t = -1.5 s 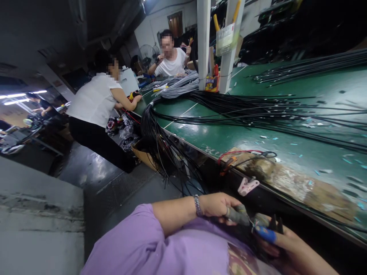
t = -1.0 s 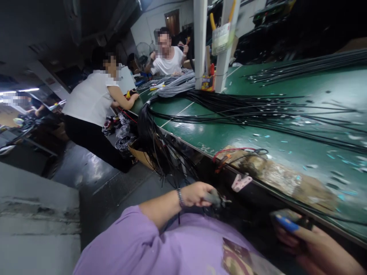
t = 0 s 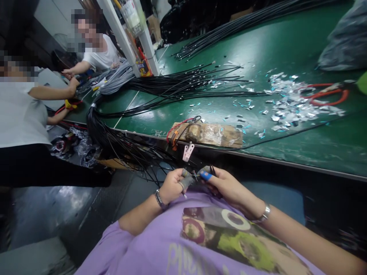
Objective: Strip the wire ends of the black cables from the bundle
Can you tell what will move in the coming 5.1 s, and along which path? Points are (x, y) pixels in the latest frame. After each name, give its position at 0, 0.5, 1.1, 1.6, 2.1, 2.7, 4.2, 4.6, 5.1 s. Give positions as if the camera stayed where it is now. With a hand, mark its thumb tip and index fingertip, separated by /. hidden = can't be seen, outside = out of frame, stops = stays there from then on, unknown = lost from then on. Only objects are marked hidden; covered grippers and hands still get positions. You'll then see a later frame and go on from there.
black cable: (192, 176) (191, 176) (192, 179) (194, 180) (194, 180) (195, 181) (187, 179) (186, 182) (165, 187)
left hand: (199, 178)/(189, 181) (196, 178)/(189, 181) (197, 179)/(189, 183) (203, 184)/(190, 184) (202, 184)/(190, 185) (204, 187)/(192, 188) (188, 177)/(183, 182) (188, 183)/(184, 186) (174, 171)/(173, 178)
right hand: (198, 170)/(204, 179) (197, 174)/(198, 178) (197, 174)/(201, 178) (198, 172)/(203, 179) (198, 176)/(201, 179) (196, 175)/(198, 176) (196, 174)/(194, 170) (203, 185)/(188, 183) (185, 182)/(177, 169)

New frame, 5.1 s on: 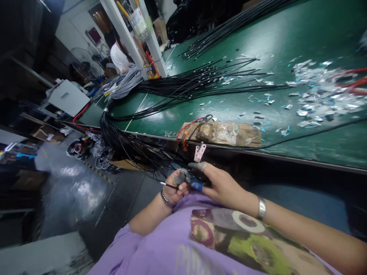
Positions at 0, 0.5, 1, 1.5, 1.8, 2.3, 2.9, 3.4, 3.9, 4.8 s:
black cable: (177, 188) (179, 189) (193, 186) (188, 171) (188, 166) (191, 167) (192, 176) (196, 181) stops
small black snips: hidden hidden hidden (215, 163) (211, 163) (210, 164) (218, 175) stops
left hand: (185, 172)/(185, 179) (189, 179)/(188, 182) (194, 188)/(190, 190) (193, 169)/(190, 172) (192, 164)/(188, 168) (196, 165)/(191, 170) (197, 175)/(191, 179) (204, 184)/(194, 183) (204, 183)/(195, 183) (205, 183)/(197, 185)
right hand: (197, 183)/(188, 170) (200, 185)/(187, 176) (199, 179)/(207, 184) (204, 147)/(203, 162) (198, 146)/(203, 159) (198, 145)/(206, 160) (204, 160)/(205, 173) (199, 174)/(209, 178) (198, 173)/(206, 179) (198, 173)/(206, 181)

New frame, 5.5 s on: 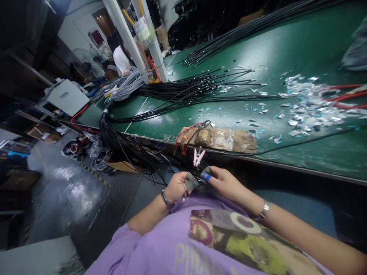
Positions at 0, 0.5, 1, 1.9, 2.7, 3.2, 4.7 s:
black cable: (194, 180) (193, 180) (190, 179) (189, 170) (187, 176) (190, 183) (184, 171)
small black snips: (209, 173) (212, 172) (216, 179) (206, 168) (210, 172) hidden (203, 168)
left hand: (201, 182)/(194, 185) (201, 184)/(192, 186) (195, 179)/(190, 183) (192, 168)/(189, 174) (190, 177)/(185, 181) (199, 185)/(193, 183) (193, 169)/(189, 169)
right hand: (199, 174)/(203, 179) (196, 179)/(199, 175) (204, 162)/(206, 174) (195, 148)/(195, 159) (196, 172)/(199, 176) (201, 181)/(199, 182) (198, 148)/(193, 159)

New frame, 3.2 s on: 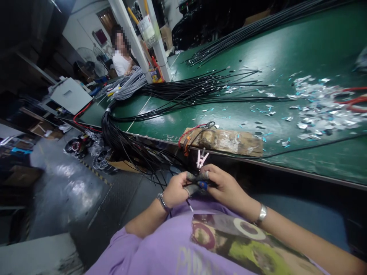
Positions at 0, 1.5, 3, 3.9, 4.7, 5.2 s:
black cable: (193, 185) (186, 173) (189, 200) (204, 183) stops
left hand: (202, 187)/(195, 186) (196, 171)/(192, 171) (188, 172)/(192, 180) (202, 184)/(202, 187) (202, 187)/(199, 192) (199, 185)/(200, 187)
right hand: (204, 183)/(201, 185) (202, 150)/(196, 161) (218, 186)/(215, 184) (218, 185)/(214, 185) (221, 189)/(216, 187) (224, 189)/(214, 185)

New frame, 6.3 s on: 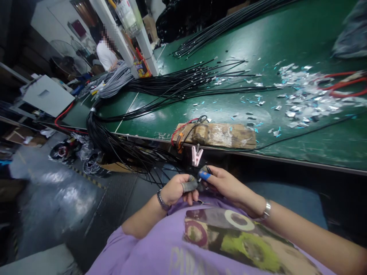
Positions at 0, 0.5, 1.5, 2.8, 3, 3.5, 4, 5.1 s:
black cable: (198, 182) (193, 173) (196, 173) (201, 186) (201, 187) (199, 180) (199, 179) (200, 183)
left hand: (201, 182)/(195, 189) (190, 176)/(192, 179) (191, 177)/(193, 173) (204, 187)/(196, 190) (205, 189)/(198, 193) (198, 185)/(198, 187) (198, 182)/(198, 188) (198, 186)/(199, 188)
right hand: (196, 171)/(204, 180) (199, 178)/(194, 182) (200, 177)/(206, 189) (200, 183)/(206, 184) (198, 180)/(207, 184) (204, 176)/(206, 184) (201, 181)/(206, 184) (209, 192)/(212, 194)

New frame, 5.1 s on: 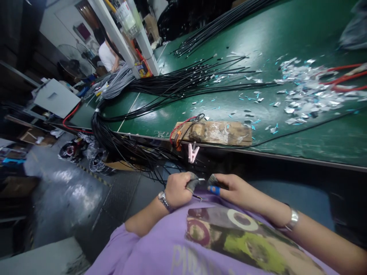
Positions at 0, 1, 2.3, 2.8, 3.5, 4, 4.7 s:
left hand: (196, 182)/(198, 184) (193, 187)/(193, 190) (200, 178)/(193, 179) (201, 176)/(194, 180) (198, 184)/(197, 188) (201, 176)/(193, 182) (201, 179)/(192, 180)
right hand: (205, 187)/(209, 190) (212, 184)/(209, 184) (199, 177)/(202, 178) (199, 176)/(200, 175) (196, 170)/(207, 178) (198, 176)/(200, 177) (199, 177)/(202, 176)

